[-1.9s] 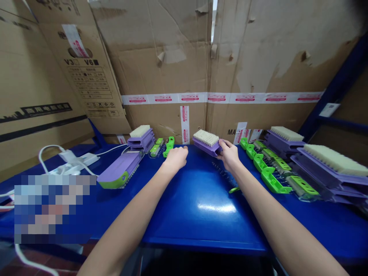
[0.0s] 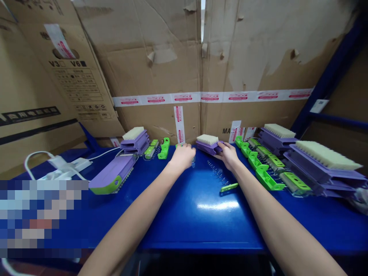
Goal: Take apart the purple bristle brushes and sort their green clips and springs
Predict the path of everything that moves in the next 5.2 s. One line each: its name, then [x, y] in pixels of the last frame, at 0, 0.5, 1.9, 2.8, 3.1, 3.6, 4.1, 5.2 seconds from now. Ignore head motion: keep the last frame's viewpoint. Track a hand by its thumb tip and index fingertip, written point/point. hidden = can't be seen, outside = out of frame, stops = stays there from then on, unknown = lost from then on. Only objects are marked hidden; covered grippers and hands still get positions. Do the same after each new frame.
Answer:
metal coil spring: [217, 173] [221, 171] hidden [200, 180] stops
flat green slotted plate: [229, 187] [229, 187] [208, 147] [210, 146] [211, 146] [201, 155] [186, 150] hidden
clear cover with white insert: [193, 159] [188, 155] [191, 159] [188, 152] [188, 152] [189, 155] [189, 157] hidden
left hand: [191, 158]/[193, 154] [212, 172]/[212, 166] [197, 152]/[195, 148] [199, 158]/[193, 164] [203, 163]/[195, 160] [203, 162]/[203, 148] [189, 154]/[185, 141] [196, 161]/[193, 160]
right hand: [218, 142]/[217, 142] [211, 149]/[211, 149] [209, 136]/[204, 143] [216, 137]/[209, 137] [212, 138]/[206, 142] [201, 144]/[198, 157] [198, 146]/[193, 151] [199, 145]/[194, 148]

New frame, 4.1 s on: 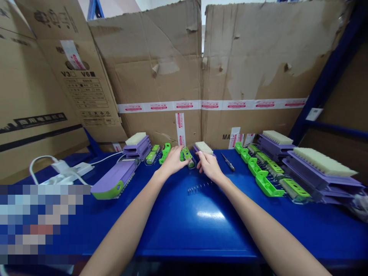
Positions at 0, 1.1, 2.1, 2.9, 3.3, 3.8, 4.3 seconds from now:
green end clip: [179, 154] [179, 154] [179, 154] [179, 154] [179, 154] [172, 169] [160, 171]
flat green slotted plate: [187, 156] hidden [146, 174] [145, 164] stops
clear cover with white insert: [190, 163] hidden [149, 178] [145, 167] [142, 172] stops
left hand: [190, 160]/[186, 146] [197, 166]/[194, 165] [140, 184]/[147, 182] [144, 176]/[149, 168] [173, 163]/[171, 157] [168, 175]/[167, 177] [155, 176]/[154, 178]

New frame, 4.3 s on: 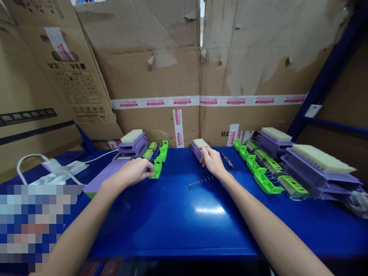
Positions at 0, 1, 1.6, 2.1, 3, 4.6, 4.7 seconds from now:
purple bristle brush body: [200, 148] [200, 149] [200, 149] [200, 149] [200, 150] [201, 131] [193, 133]
purple brush with green cap: hidden hidden hidden hidden [115, 174] [195, 165] [195, 165]
metal coil spring: [201, 182] [201, 181] [143, 174] [143, 176] [147, 182] stops
left hand: [152, 174]/[152, 176] [196, 189]/[188, 182] [143, 180]/[134, 188] [145, 180]/[136, 186] [124, 170]/[107, 166] unknown
right hand: [202, 147]/[197, 152] [205, 144]/[199, 147] [207, 144]/[202, 148] [206, 146]/[201, 150] [207, 146]/[208, 143] [208, 143]/[221, 128] [202, 146]/[215, 128]

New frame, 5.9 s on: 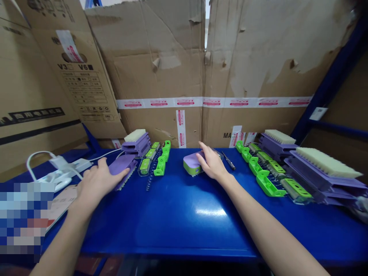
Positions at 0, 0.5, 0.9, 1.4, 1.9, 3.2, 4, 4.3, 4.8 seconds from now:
purple bristle brush body: [120, 170] [118, 173] [109, 176] stops
purple brush with green cap: [195, 163] [195, 164] [195, 163] [195, 163] [194, 163] [195, 163] [200, 160] [198, 156] [194, 161]
left hand: [129, 165]/[105, 159] [129, 165]/[107, 159] [143, 170]/[149, 169] [142, 171]/[146, 169] [141, 173]/[144, 169] [148, 184]/[150, 177] [204, 170]/[197, 154] [200, 169]/[193, 149] [200, 172]/[201, 156]
right hand: [198, 155]/[197, 143] [198, 155]/[197, 143] [197, 155]/[197, 143] [197, 155]/[197, 143] [197, 155]/[198, 144] [197, 155]/[197, 144] [209, 149]/[211, 142] [204, 154]/[209, 142] [207, 162]/[204, 148]

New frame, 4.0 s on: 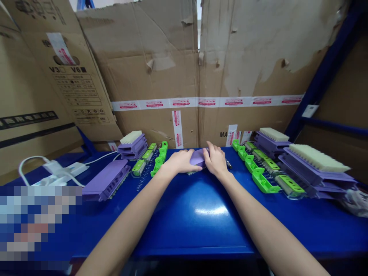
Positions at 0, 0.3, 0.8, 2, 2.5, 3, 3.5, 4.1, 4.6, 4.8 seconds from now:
purple brush with green cap: [197, 159] [195, 156] [190, 161] [187, 156] [185, 153] stops
small dark screwdriver: [228, 164] hidden hidden [222, 150] [211, 146] [213, 146] [215, 148] [213, 153] stops
small white bar insert: hidden hidden [205, 157] [202, 157] [200, 152] stops
left hand: [201, 170]/[194, 154] [197, 169]/[190, 150] [197, 171]/[198, 155] [200, 163]/[193, 151] [202, 154]/[193, 143] [203, 153]/[199, 147] stops
right hand: [205, 148]/[207, 142] [201, 154]/[205, 142] [203, 162]/[201, 148] [223, 154]/[222, 149] [209, 146]/[211, 141] [212, 146]/[214, 140] [216, 150]/[215, 143] [214, 156]/[211, 149] stops

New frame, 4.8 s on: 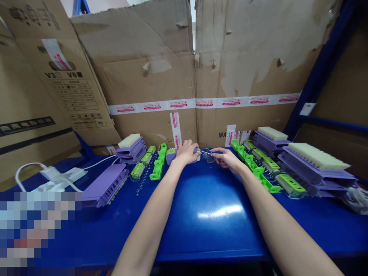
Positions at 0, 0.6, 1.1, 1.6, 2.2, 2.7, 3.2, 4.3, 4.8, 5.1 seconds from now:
purple brush with green cap: [182, 156] [181, 157] [179, 156] [179, 156] [179, 156] [184, 156] [185, 154] [186, 152] [188, 154] [192, 156]
small dark screwdriver: [211, 155] [211, 155] [222, 149] hidden hidden [217, 155] [217, 155] hidden hidden hidden
clear plastic cover: [208, 158] [208, 158] [208, 158] [211, 158] [212, 164] [211, 163] [211, 163] [209, 162] [211, 157] [211, 157]
small white bar insert: [198, 156] [198, 157] [200, 146] [209, 151] [211, 161] [210, 160] [210, 160] [208, 158] [211, 155] [211, 155]
left hand: [200, 152]/[198, 149] [202, 152]/[198, 149] [203, 147]/[197, 143] [210, 145]/[206, 143] [213, 153]/[208, 151] [196, 161]/[192, 148] [195, 159]/[193, 146] [196, 158]/[192, 142] [197, 159]/[194, 145] [199, 163]/[201, 151]
right hand: [212, 156]/[210, 151] [213, 156]/[210, 153] [221, 150]/[219, 149] [218, 155]/[218, 151] [218, 156]/[218, 151] [219, 156]/[220, 151] [220, 157]/[221, 152] [207, 162]/[210, 154] [211, 158]/[214, 152] [211, 157]/[214, 151]

